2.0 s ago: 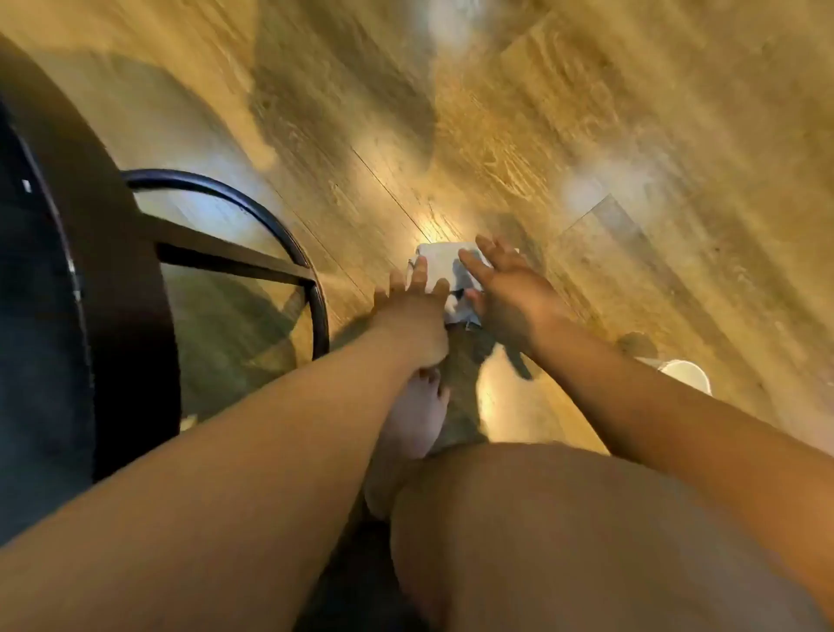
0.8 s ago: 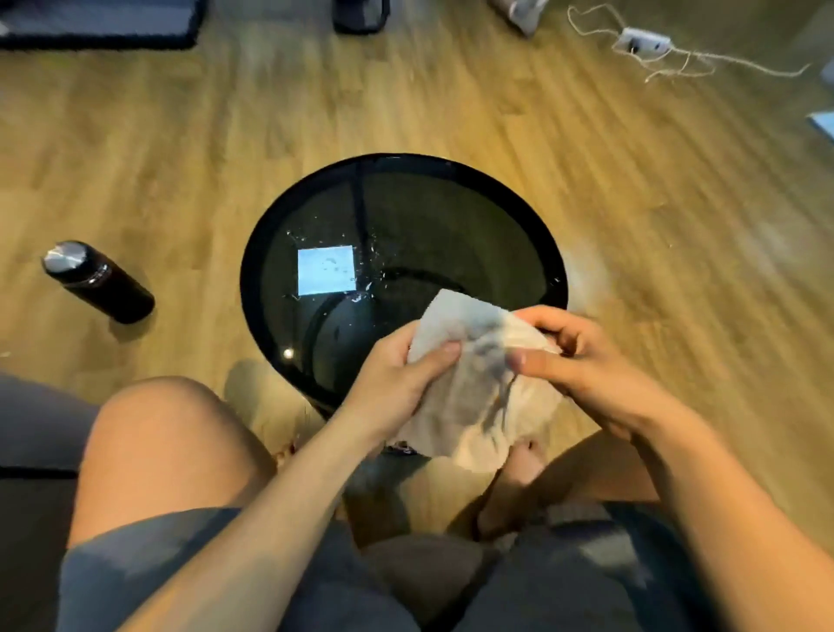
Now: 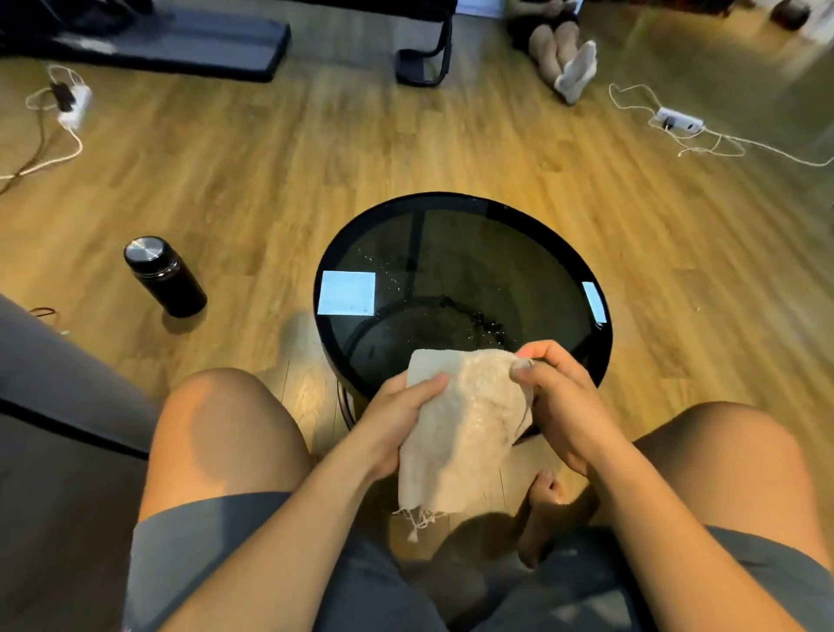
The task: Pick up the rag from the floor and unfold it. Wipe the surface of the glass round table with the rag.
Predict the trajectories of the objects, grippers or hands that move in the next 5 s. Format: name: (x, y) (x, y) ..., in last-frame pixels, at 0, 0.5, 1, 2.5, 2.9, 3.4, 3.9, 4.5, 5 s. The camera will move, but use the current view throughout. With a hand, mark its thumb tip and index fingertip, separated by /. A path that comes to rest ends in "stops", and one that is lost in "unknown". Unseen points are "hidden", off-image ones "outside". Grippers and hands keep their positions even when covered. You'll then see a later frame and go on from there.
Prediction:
white frayed rag: (461, 424) (522, 458) (493, 459) (551, 314) (548, 307) (516, 410) (516, 373) (486, 409) (544, 335)
left hand: (448, 378)/(449, 373) (501, 413)/(506, 399) (507, 416)/(481, 374) (461, 378)/(451, 341) (459, 379)/(449, 344) (504, 393)/(501, 355) (491, 373)/(514, 339) (480, 440)/(486, 401) (530, 341)/(537, 321)
right hand: (511, 369)/(512, 370) (597, 407)/(596, 400) (511, 479)/(506, 430) (564, 327)/(565, 297) (551, 327)/(555, 307) (510, 414)/(502, 360) (609, 354)/(613, 358) stops

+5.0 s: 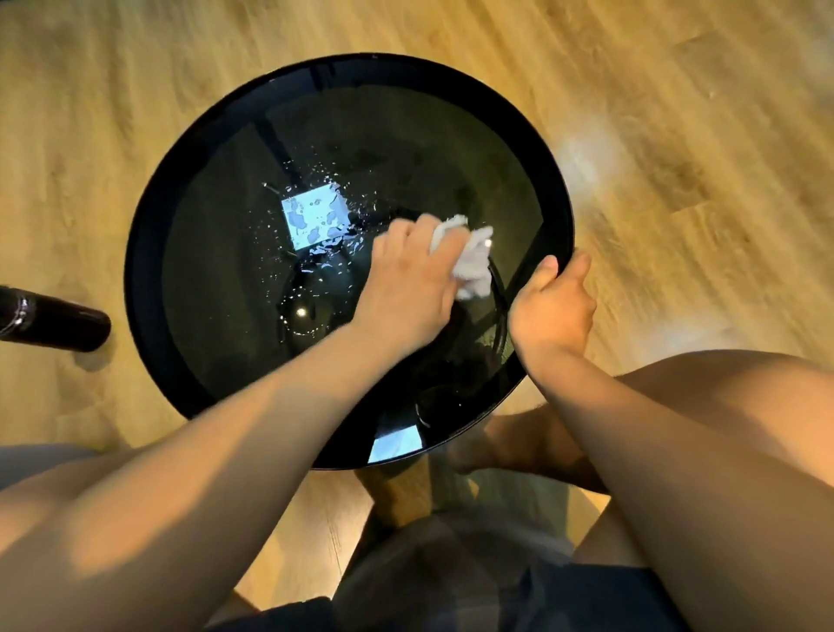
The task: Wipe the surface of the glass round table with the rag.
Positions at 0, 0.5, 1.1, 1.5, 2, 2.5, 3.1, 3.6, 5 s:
white frayed rag: (467, 258) (485, 235) (527, 218) (544, 165) (500, 384) (535, 279) (511, 292) (444, 237) (486, 110)
left hand: (447, 277)/(452, 240) (470, 273)/(466, 223) (505, 229)/(510, 190) (522, 196)/(528, 146) (475, 415)/(493, 369) (490, 281)/(515, 243) (492, 339)/(498, 291) (425, 262)/(426, 220) (482, 127)/(465, 88)
right hand: (559, 260)/(581, 251) (555, 257)/(573, 251) (597, 222)/(562, 239) (593, 223)/(562, 238) (590, 225)/(577, 230) (582, 226)/(555, 239) (594, 218)/(581, 237) (594, 219)/(570, 245) (590, 215)/(548, 248)

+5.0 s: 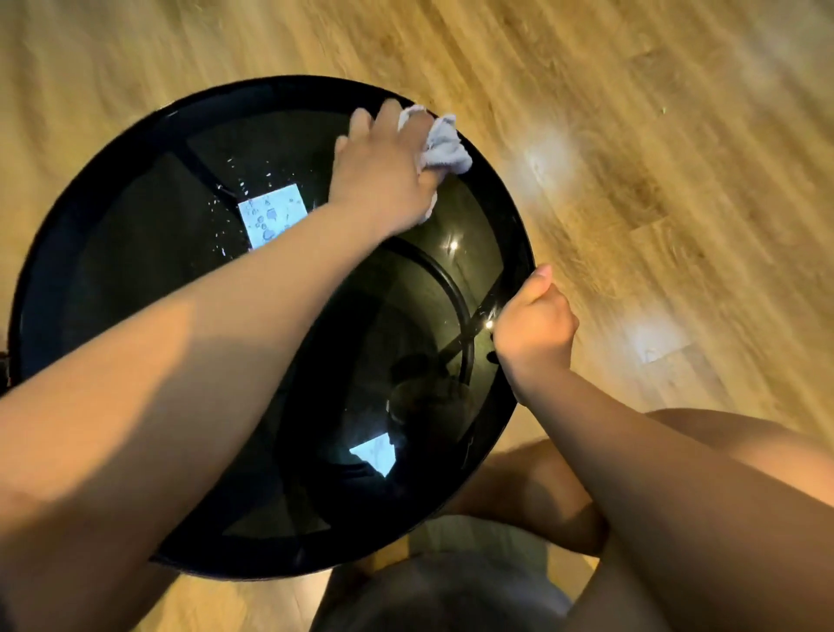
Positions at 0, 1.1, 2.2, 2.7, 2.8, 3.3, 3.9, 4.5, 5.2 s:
white frayed rag: (438, 146) (442, 415) (389, 423) (368, 416) (452, 372) (431, 359) (401, 348) (351, 433) outside
left hand: (434, 164)/(413, 121) (413, 454)/(423, 398) (240, 554)/(85, 470) (245, 550)/(119, 459) (246, 549)/(128, 458) (146, 445)/(93, 390) (102, 449)/(72, 395) (100, 452)/(75, 395) (102, 457)/(87, 396)
right hand: (552, 266)/(509, 295) (557, 270)/(536, 287) (379, 450)/(374, 391) (379, 443)/(371, 386) (435, 390)/(441, 339) (403, 374)/(407, 335) (365, 375)/(378, 335) (309, 476)/(322, 424) outside

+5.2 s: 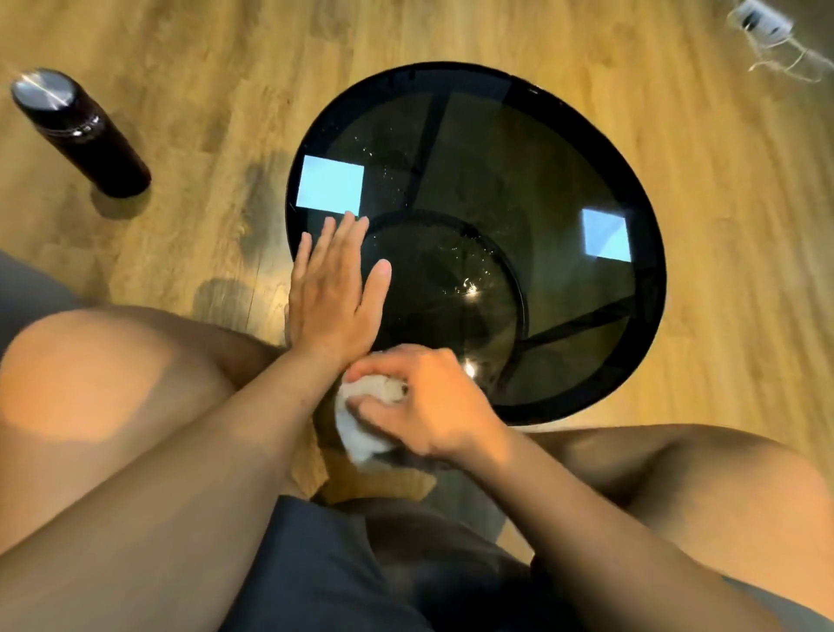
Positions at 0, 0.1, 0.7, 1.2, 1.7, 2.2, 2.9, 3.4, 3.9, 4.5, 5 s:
white frayed rag: (369, 410) (462, 428) (515, 374) (450, 337) (380, 293) (406, 350) (398, 330) (408, 343) (335, 117) (479, 368) (385, 311)
left hand: (383, 260)/(364, 217) (378, 255)/(360, 216) (380, 257)/(353, 211) (358, 232)/(333, 191) (335, 228)/(311, 195) (340, 224)/(309, 193) (336, 222)/(307, 192) (330, 215)/(302, 191) (342, 229)/(311, 201) (335, 223)/(308, 195) (333, 226)/(306, 198)
right hand: (354, 404)/(345, 390) (475, 403)/(467, 397) (528, 363)/(525, 339) (444, 342)/(434, 303) (347, 261)/(357, 241) (389, 331)/(397, 324) (359, 289)/(369, 284) (387, 339)/(395, 330) (329, 79)/(344, 85) (477, 369)/(482, 339) (359, 322)/(358, 290)

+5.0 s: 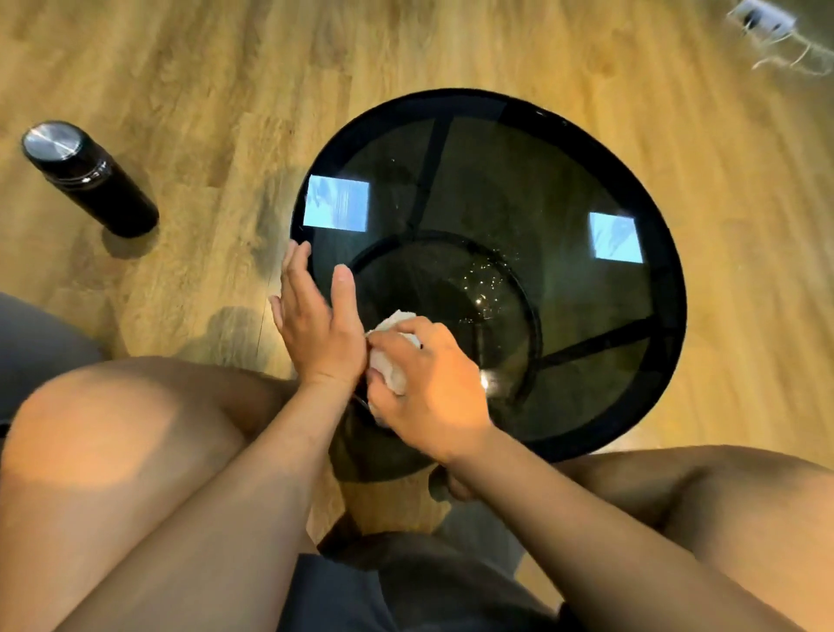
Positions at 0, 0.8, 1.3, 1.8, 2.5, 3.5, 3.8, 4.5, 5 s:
white frayed rag: (394, 356) (542, 323) (423, 357) (568, 390) (568, 463) (524, 392) (500, 360) (387, 124) (517, 394)
left hand: (336, 272)/(308, 242) (379, 284)/(359, 243) (394, 291)/(388, 262) (547, 382)/(523, 384) (559, 479)/(549, 432) (396, 277)/(371, 234) (402, 271)/(369, 213) (394, 266)/(362, 213) (399, 271)/(372, 228)
right hand: (367, 369)/(365, 335) (533, 318)/(536, 295) (419, 339)/(419, 322) (578, 398)/(541, 366) (627, 410)/(584, 385) (491, 415)/(498, 352) (461, 384)/(460, 330) (357, 135)/(361, 99) (497, 448)/(494, 399)

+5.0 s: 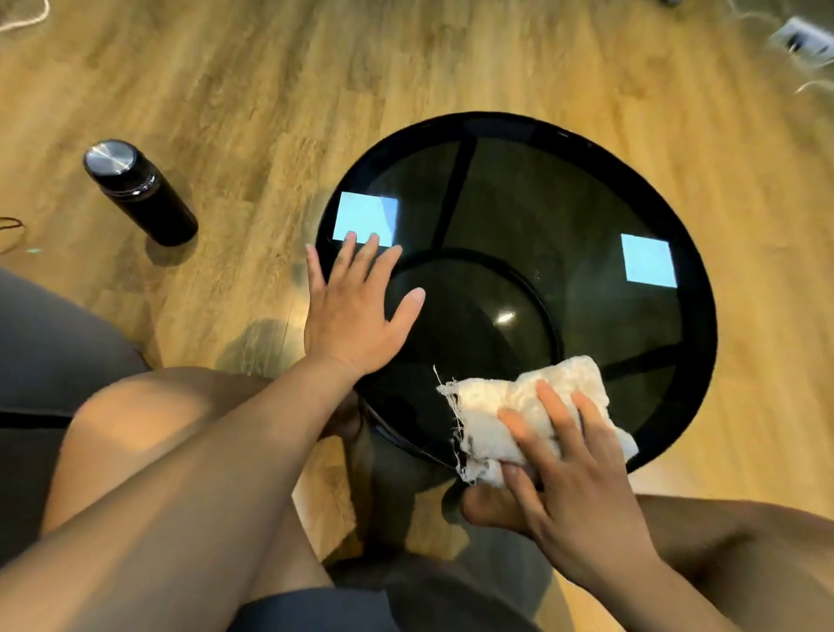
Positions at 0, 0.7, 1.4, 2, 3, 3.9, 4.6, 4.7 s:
white frayed rag: (532, 417) (490, 117) (627, 339) (662, 351) (555, 417) (458, 445) (416, 365) (411, 342)
left hand: (418, 287)/(394, 245) (421, 299)/(399, 252) (410, 282)/(387, 241) (412, 290)/(390, 246) (399, 278)/(376, 233) (400, 276)/(378, 235) (394, 267)/(376, 230) (381, 260)/(362, 227)
right hand: (509, 471)/(508, 420) (478, 124)/(487, 103) (620, 359)/(630, 328) (666, 388)/(664, 345) (543, 442)/(546, 431) (448, 461)/(462, 447) (399, 383)/(397, 380) (390, 354)/(386, 344)

